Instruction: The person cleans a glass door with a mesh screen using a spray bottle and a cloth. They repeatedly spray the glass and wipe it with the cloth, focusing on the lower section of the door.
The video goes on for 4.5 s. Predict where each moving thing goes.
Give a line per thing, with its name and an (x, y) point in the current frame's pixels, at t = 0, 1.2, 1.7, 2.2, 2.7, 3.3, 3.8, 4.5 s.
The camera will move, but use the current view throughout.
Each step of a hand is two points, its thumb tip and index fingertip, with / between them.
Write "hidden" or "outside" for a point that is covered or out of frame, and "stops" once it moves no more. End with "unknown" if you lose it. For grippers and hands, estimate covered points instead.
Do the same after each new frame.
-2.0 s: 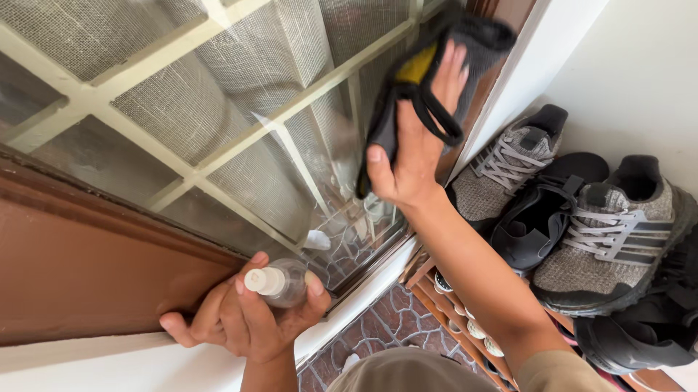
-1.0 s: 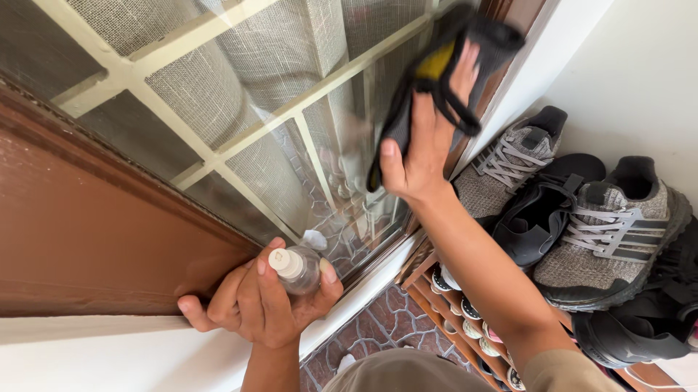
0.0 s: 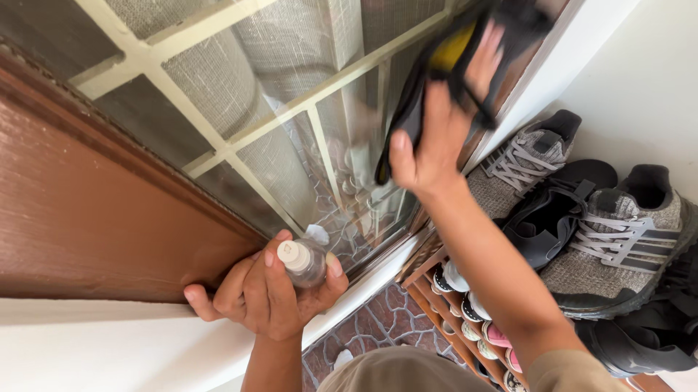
small clear spray bottle: (302, 262) (305, 262) (304, 266) (305, 265) (305, 262) (306, 261) (308, 261) (311, 294)
gray and yellow cleaning cloth: (460, 72) (439, 90) (434, 84) (438, 88) (455, 75) (436, 90) (423, 80) (374, 178)
left hand: (328, 257)/(268, 243) (331, 258)/(273, 243) (329, 261)/(271, 244) (329, 261)/(270, 243) (329, 257)/(272, 243) (328, 257)/(273, 242) (330, 256)/(278, 238) (331, 296)/(287, 268)
right hand: (401, 136)/(425, 69) (386, 152)/(395, 109) (377, 148)/(395, 109) (381, 153)/(397, 91) (396, 139)/(421, 72) (381, 152)/(399, 114) (363, 152)/(391, 87) (321, 218)/(338, 172)

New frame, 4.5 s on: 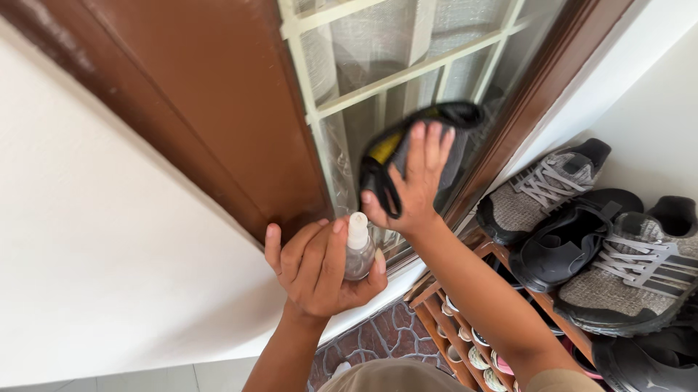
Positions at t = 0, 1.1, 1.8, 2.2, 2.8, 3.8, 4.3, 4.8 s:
small clear spray bottle: (358, 247) (311, 263) (313, 258) (311, 255) (311, 251) (315, 244) (331, 230) (324, 231)
gray and yellow cleaning cloth: (419, 155) (388, 174) (422, 136) (397, 168) (388, 146) (416, 146) (443, 134) (484, 101)
left hand: (374, 252)/(339, 220) (331, 266)/(290, 234) (332, 262)/(293, 232) (331, 257)/(289, 229) (335, 253)/(282, 229) (340, 244)/(284, 216) (354, 233)/(302, 206) (353, 236)/(292, 204)
right hand: (363, 189)/(388, 146) (343, 193)/(354, 163) (362, 177)/(384, 127) (344, 197)/(358, 159) (337, 184)/(350, 152) (360, 179)/(383, 143) (388, 164)/(411, 115) (432, 132)/(472, 62)

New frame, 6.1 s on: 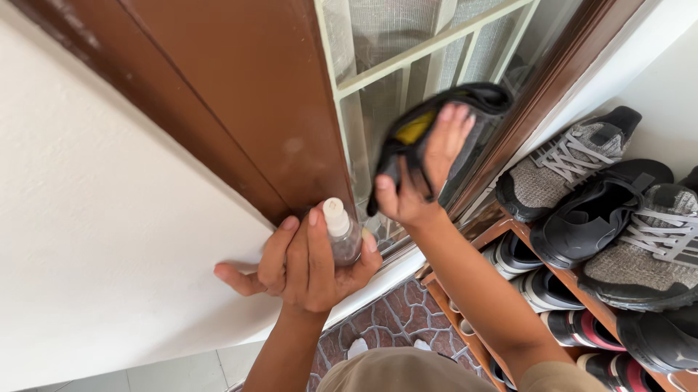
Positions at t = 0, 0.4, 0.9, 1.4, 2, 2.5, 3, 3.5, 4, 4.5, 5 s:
gray and yellow cleaning cloth: (434, 139) (420, 146) (432, 139) (427, 135) (440, 133) (426, 142) (414, 152) (405, 149) (412, 144) (411, 141) (411, 147)
right hand: (386, 178)/(400, 140) (368, 184)/(413, 130) (377, 179)/(401, 139) (366, 181)/(393, 134) (389, 169)/(405, 126) (372, 180)/(388, 149) (361, 182)/(376, 147) (350, 187)/(370, 144) (355, 186)/(369, 143) (353, 179)/(363, 134) (353, 182)/(368, 135)

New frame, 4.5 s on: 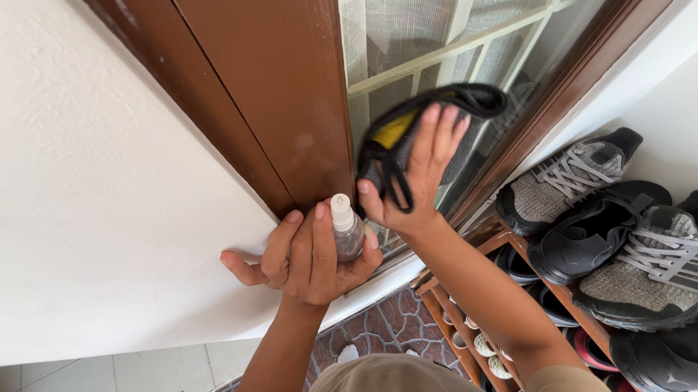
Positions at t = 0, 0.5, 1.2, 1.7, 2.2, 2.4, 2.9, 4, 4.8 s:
gray and yellow cleaning cloth: (425, 139) (424, 145) (474, 103) (468, 100) (467, 108) (425, 152) (425, 151) (477, 93) (425, 144)
left hand: (366, 234)/(323, 204) (366, 236)/(324, 207) (365, 235)/(324, 208) (365, 235)/(325, 208) (365, 233)/(325, 206) (366, 233)/(326, 206) (363, 233)/(321, 205) (369, 235)/(314, 205) (358, 237)/(307, 216)
right hand: (364, 173)/(377, 129) (364, 177)/(381, 131) (408, 153)/(441, 100) (398, 150)/(420, 109) (402, 153)/(428, 108) (367, 180)/(407, 134) (370, 182)/(403, 130) (411, 139)/(441, 112) (369, 176)/(396, 134)

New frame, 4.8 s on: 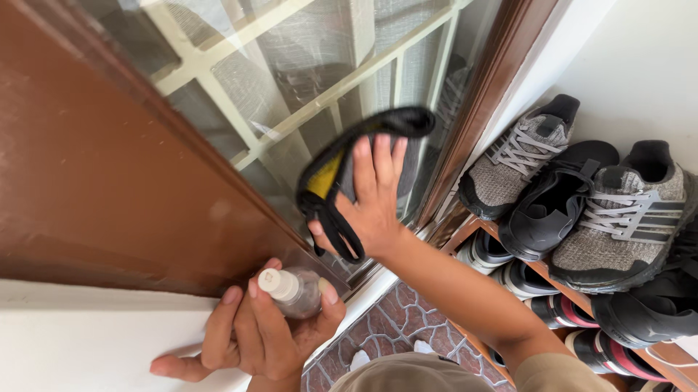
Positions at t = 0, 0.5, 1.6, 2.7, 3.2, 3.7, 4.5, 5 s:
gray and yellow cleaning cloth: (360, 174) (354, 180) (383, 140) (457, 76) (456, 78) (445, 87) (411, 144) (434, 121)
left hand: (314, 285)/(253, 282) (280, 271)/(329, 287) (278, 270)/(311, 283) (320, 278)/(254, 269) (327, 278)/(261, 271) (329, 277)/(262, 269) (325, 274)/(259, 265) (321, 273)/(252, 268)
right hand: (311, 220)/(326, 172) (310, 220)/(313, 185) (335, 194)/(347, 144) (403, 131)/(418, 66) (406, 138)/(422, 79) (398, 149)/(411, 92) (366, 187)/(375, 142) (389, 164)/(400, 120)

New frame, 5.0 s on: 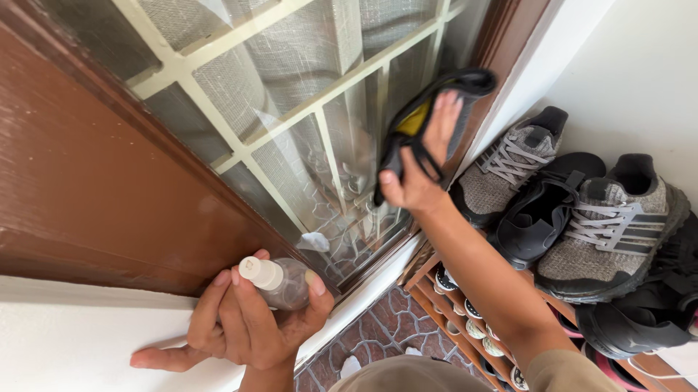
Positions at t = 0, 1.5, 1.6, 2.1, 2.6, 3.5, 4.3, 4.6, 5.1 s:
gray and yellow cleaning cloth: (430, 128) (401, 148) (411, 142) (393, 162) (385, 172) (371, 162) (404, 128) (371, 169) (352, 182)
right hand: (382, 169)/(396, 126) (350, 190)/(386, 125) (362, 182)/(386, 132) (343, 201)/(371, 152) (342, 209)/(362, 157) (325, 203)/(351, 151) (353, 177)/(393, 108) (317, 210)/(325, 158) (305, 213)/(304, 176)

